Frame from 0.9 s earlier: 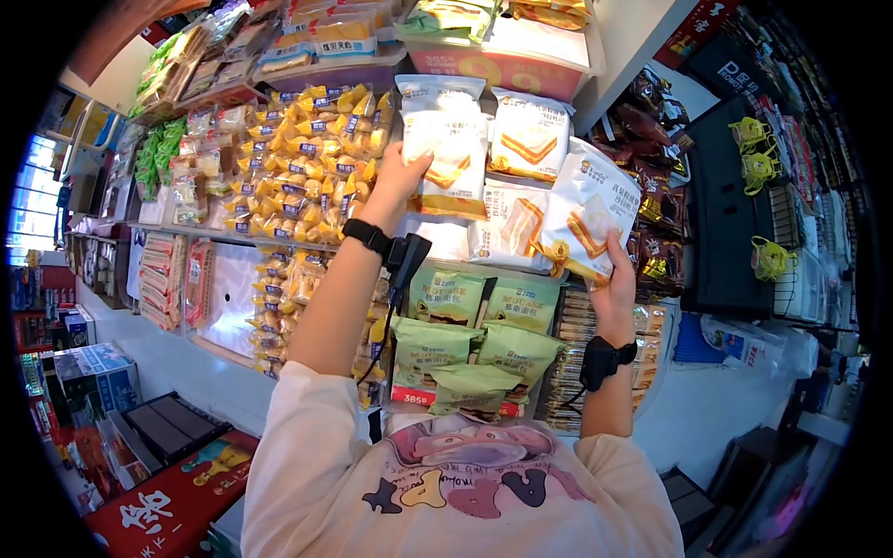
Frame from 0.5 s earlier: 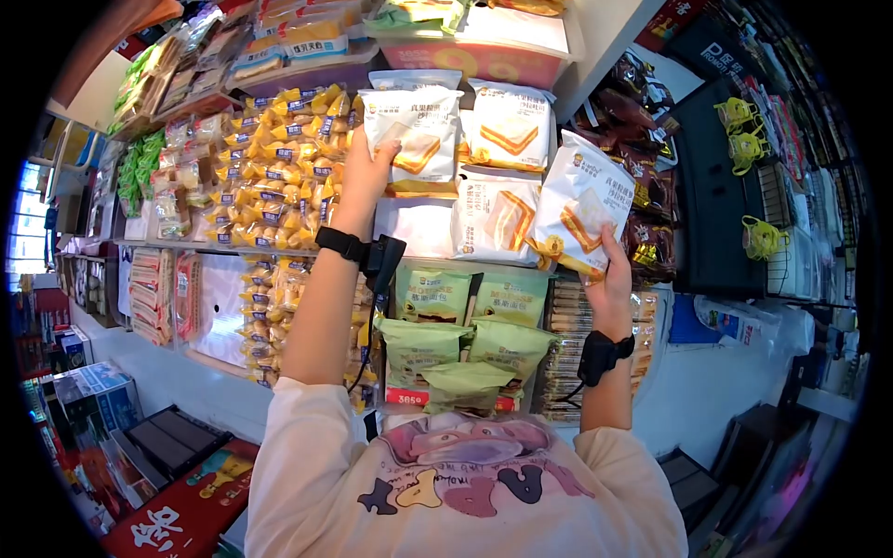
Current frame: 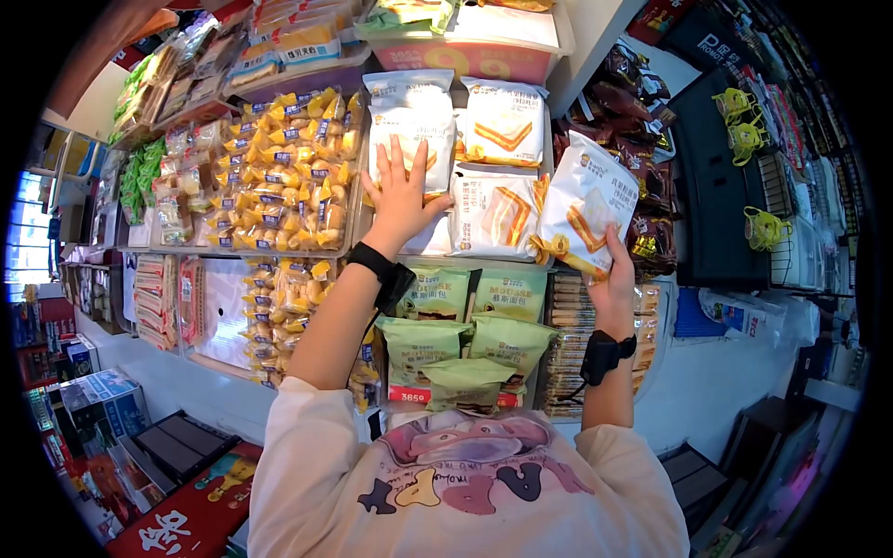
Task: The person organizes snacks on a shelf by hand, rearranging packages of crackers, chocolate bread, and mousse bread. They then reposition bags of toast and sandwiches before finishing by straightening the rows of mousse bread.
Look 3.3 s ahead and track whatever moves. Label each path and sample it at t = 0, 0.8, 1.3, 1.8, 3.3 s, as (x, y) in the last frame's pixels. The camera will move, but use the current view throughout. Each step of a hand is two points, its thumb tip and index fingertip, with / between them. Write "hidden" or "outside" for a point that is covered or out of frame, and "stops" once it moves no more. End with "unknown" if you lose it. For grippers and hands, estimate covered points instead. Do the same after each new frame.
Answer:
white toast bag: (587, 205) (584, 208) (586, 208) (621, 221) (458, 235)
white toast bag: (495, 213) (495, 212) (498, 205) (510, 169) (517, 197)
left hand: (450, 198)/(425, 142) (481, 217)/(449, 203) (490, 222)/(479, 193) (497, 150)/(503, 121) (367, 265)/(361, 228)
right hand: (612, 225)/(602, 216) (603, 229)/(585, 216) (603, 233)/(586, 216) (632, 245)/(614, 227) (575, 262)/(579, 234)

